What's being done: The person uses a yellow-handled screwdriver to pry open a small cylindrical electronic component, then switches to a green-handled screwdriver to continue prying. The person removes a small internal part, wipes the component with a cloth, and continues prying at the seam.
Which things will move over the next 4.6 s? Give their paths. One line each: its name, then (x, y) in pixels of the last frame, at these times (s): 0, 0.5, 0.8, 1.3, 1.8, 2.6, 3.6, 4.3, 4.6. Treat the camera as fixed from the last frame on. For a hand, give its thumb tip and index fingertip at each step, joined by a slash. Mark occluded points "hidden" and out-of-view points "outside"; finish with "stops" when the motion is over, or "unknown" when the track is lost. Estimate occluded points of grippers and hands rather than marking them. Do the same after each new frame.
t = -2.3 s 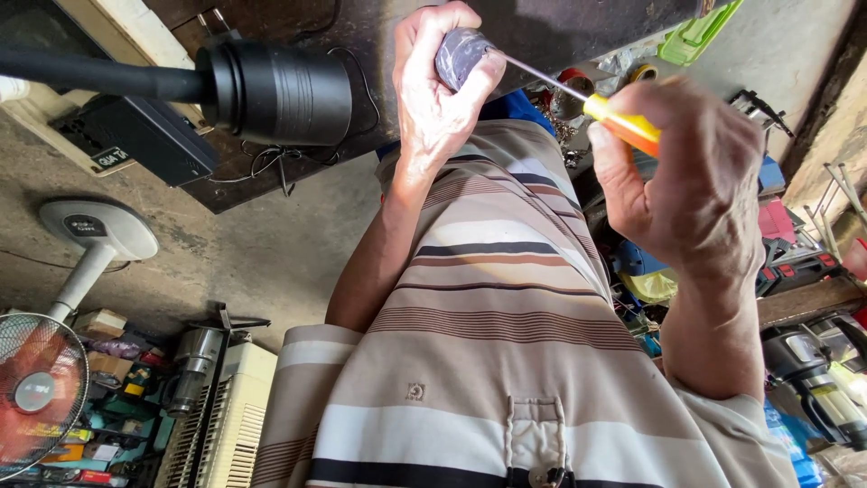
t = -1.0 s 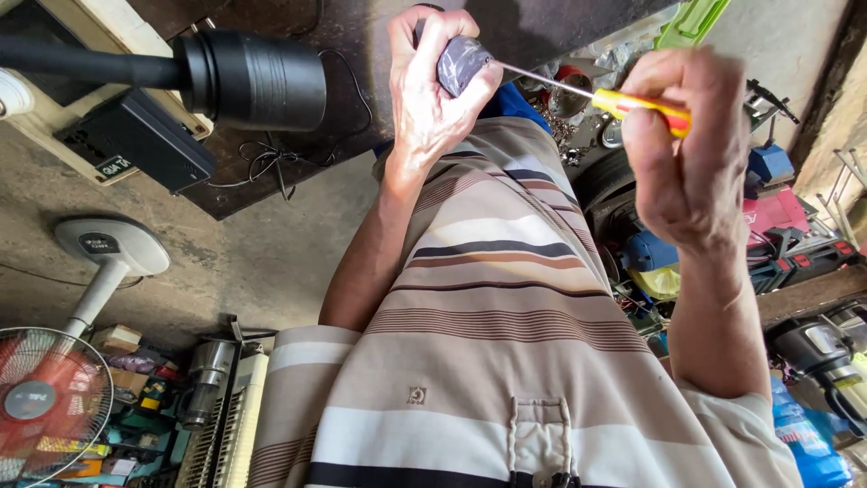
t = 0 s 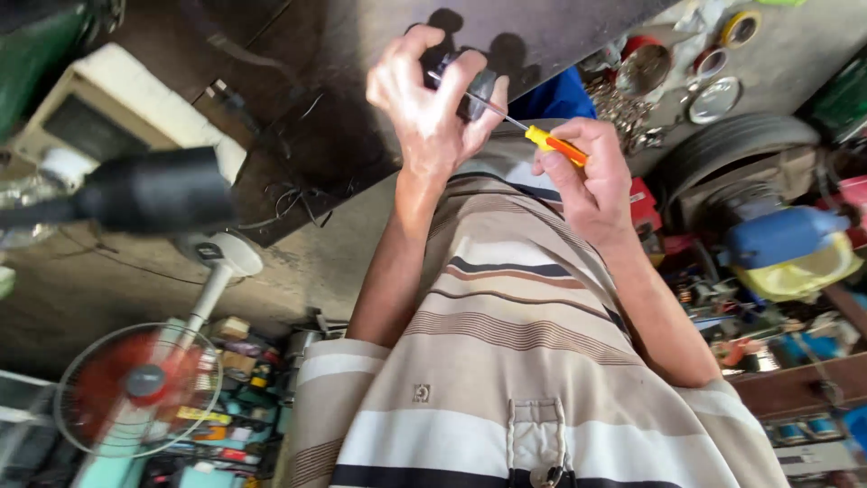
dark cylindrical battery pack: (467, 84) (477, 80) (474, 88) (476, 102) (481, 106) (479, 101) (485, 109) stops
yellow and orange handled screwdriver: (535, 136) (587, 118) (566, 108) (565, 112) (564, 109) (577, 125) (593, 118) (593, 111) (596, 107)
left hand: (501, 76)/(480, 58) (501, 66)/(477, 54) (509, 73)/(472, 67) (504, 85)/(487, 85) (513, 91)/(487, 85) (510, 88)/(482, 80) (512, 142)/(487, 72) stops
right hand: (552, 156)/(558, 137) (615, 129)/(602, 113) (591, 114)/(581, 101) (583, 124)/(571, 109) (578, 123)/(579, 107) (576, 129)/(585, 113) (609, 121)/(643, 126) (610, 127)/(616, 105) (629, 123)/(624, 110)

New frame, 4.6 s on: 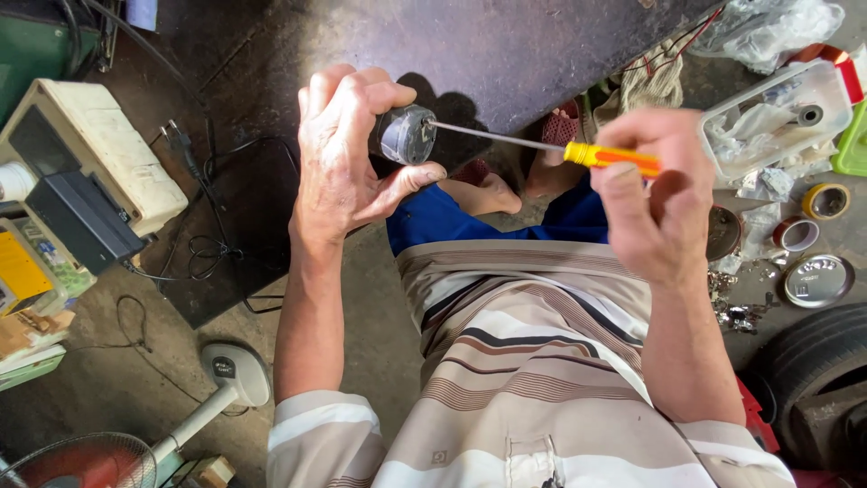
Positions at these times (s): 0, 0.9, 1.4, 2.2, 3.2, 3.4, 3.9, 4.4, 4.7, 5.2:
yellow and orange handled screwdriver: (570, 152) (568, 172) (567, 167) (565, 161) (576, 127) (569, 137) (571, 142) (570, 144) (581, 134) (577, 138)
left hand: (437, 179)/(406, 99) (437, 186)/(402, 93) (439, 178)/(421, 115) (442, 179)/(422, 107) (444, 177)/(414, 111) (448, 183)/(413, 110) (443, 176)/(421, 104) stops
right hand: (621, 166)/(620, 163) (601, 202)/(606, 174) (591, 177)/(608, 163) (587, 166)/(595, 158) (613, 118)/(620, 116) (623, 111)/(610, 154) (601, 125)/(602, 150) (586, 152)/(601, 141) (627, 143)/(627, 114) (611, 159)/(632, 126)

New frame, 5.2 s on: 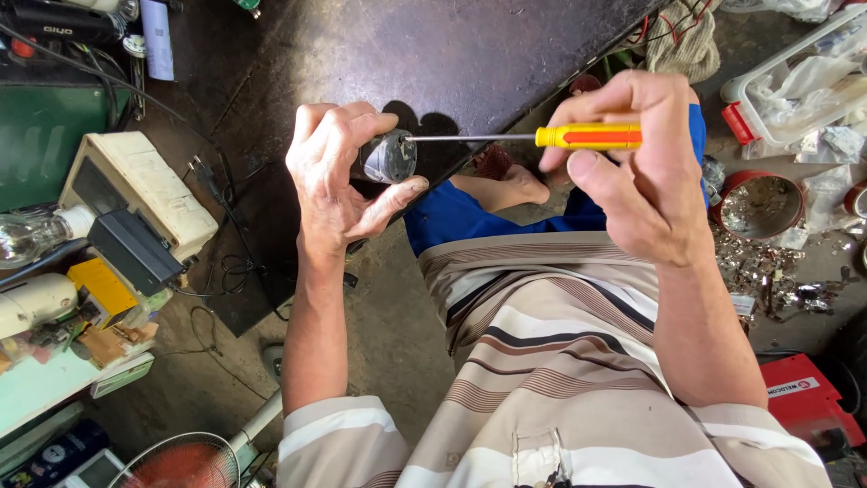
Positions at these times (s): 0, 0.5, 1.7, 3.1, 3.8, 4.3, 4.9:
dark cylindrical battery pack: (386, 156) (386, 158) (384, 159) (363, 175) (365, 182) (375, 184) (363, 174)
yellow and orange handled screwdriver: (542, 137) (544, 136) (542, 139) (507, 11) stops
left hand: (423, 183)/(391, 120) (425, 183)/(394, 122) (422, 184)/(388, 123) (416, 199)/(375, 137) (402, 201)/(381, 140) (371, 178)/(375, 144) (356, 163)/(369, 128)
right hand: (580, 154)/(596, 119) (574, 147)/(580, 105) (563, 129)/(579, 132) (325, 235)/(292, 164) (293, 265)/(300, 172) (293, 204)/(304, 201) (291, 187)/(295, 184)

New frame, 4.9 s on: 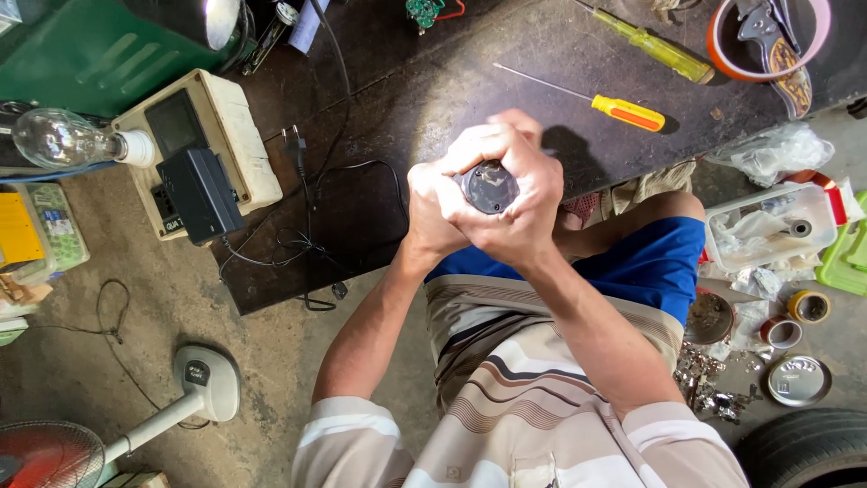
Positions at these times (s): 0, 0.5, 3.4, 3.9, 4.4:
dark cylindrical battery pack: (488, 187) (494, 193) (487, 111) (468, 148) (468, 148)
large screwdriver with translucent amber-green handle: hidden hidden hidden (785, 371) (579, 325)
left hand: (501, 176)/(514, 152) (490, 191)/(492, 164) (544, 161)/(509, 81) (697, 368)/(730, 325) (566, 312)/(606, 301)
right hand: (444, 177)/(455, 175) (441, 200)/(467, 198) outside (746, 377)/(740, 375) (626, 348)/(605, 314)

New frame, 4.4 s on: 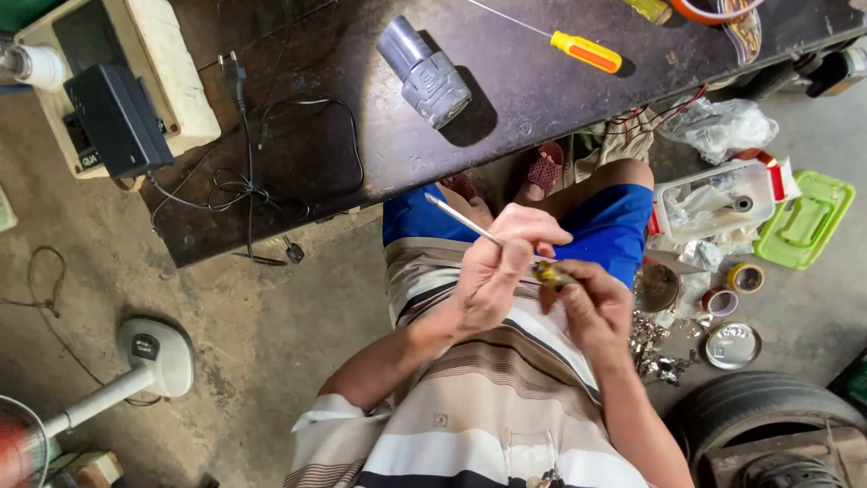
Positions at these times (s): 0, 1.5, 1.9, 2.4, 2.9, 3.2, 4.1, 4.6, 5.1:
dark cylindrical battery pack: (424, 73) (438, 67) (442, 64) (452, 69) stops
large screwdriver with translucent amber-green handle: (531, 264) (539, 220) (555, 224) (574, 216) (557, 223) (591, 200) (587, 203) (583, 214) (554, 227)
left hand: (516, 242)/(557, 233) (466, 102)/(469, 50) (471, 98)/(473, 48) (478, 96)/(482, 43) (479, 94)/(478, 52) (482, 100)/(477, 46) (485, 99)/(475, 51) (487, 96)/(483, 51) (486, 93)/(482, 54)
right hand: (577, 291)/(558, 260) (553, 247)/(563, 225) (567, 255)/(581, 235) (591, 257)/(630, 233) (546, 261)/(574, 225) (574, 213)/(597, 185) (577, 217)/(607, 199) (580, 230)/(607, 231) (568, 217)/(557, 256)

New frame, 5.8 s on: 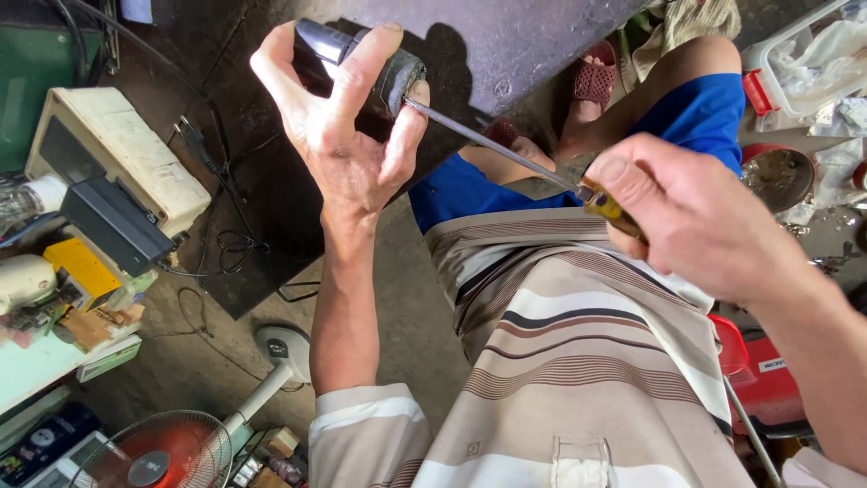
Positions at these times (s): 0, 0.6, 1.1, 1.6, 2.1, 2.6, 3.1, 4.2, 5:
dark cylindrical battery pack: (374, 70) (374, 69) (372, 70) (376, 66) (370, 67) (366, 67) (313, 93) (326, 226) (333, 163)
large screwdriver with translucent amber-green handle: (583, 194) (585, 195) (599, 171) (587, 192) (574, 185) (570, 159) (568, 77) (408, 53) (408, 53)
left hand: (413, 91)/(394, 40) (413, 89)/(396, 36) (414, 97)/(394, 39) (412, 89)/(399, 41) (417, 95)/(376, 27) (414, 97)/(375, 34) (370, 96)/(298, 51) (378, 210)/(295, 220) (390, 176)/(298, 154)
right hand: (604, 169)/(613, 207) (587, 205)/(612, 192) (596, 192)/(632, 164) (579, 237)/(607, 187) (591, 193)/(598, 186) (574, 174)/(576, 137) (563, 81)/(576, 59) (366, 214)/(362, 208) (377, 139)/(396, 136)

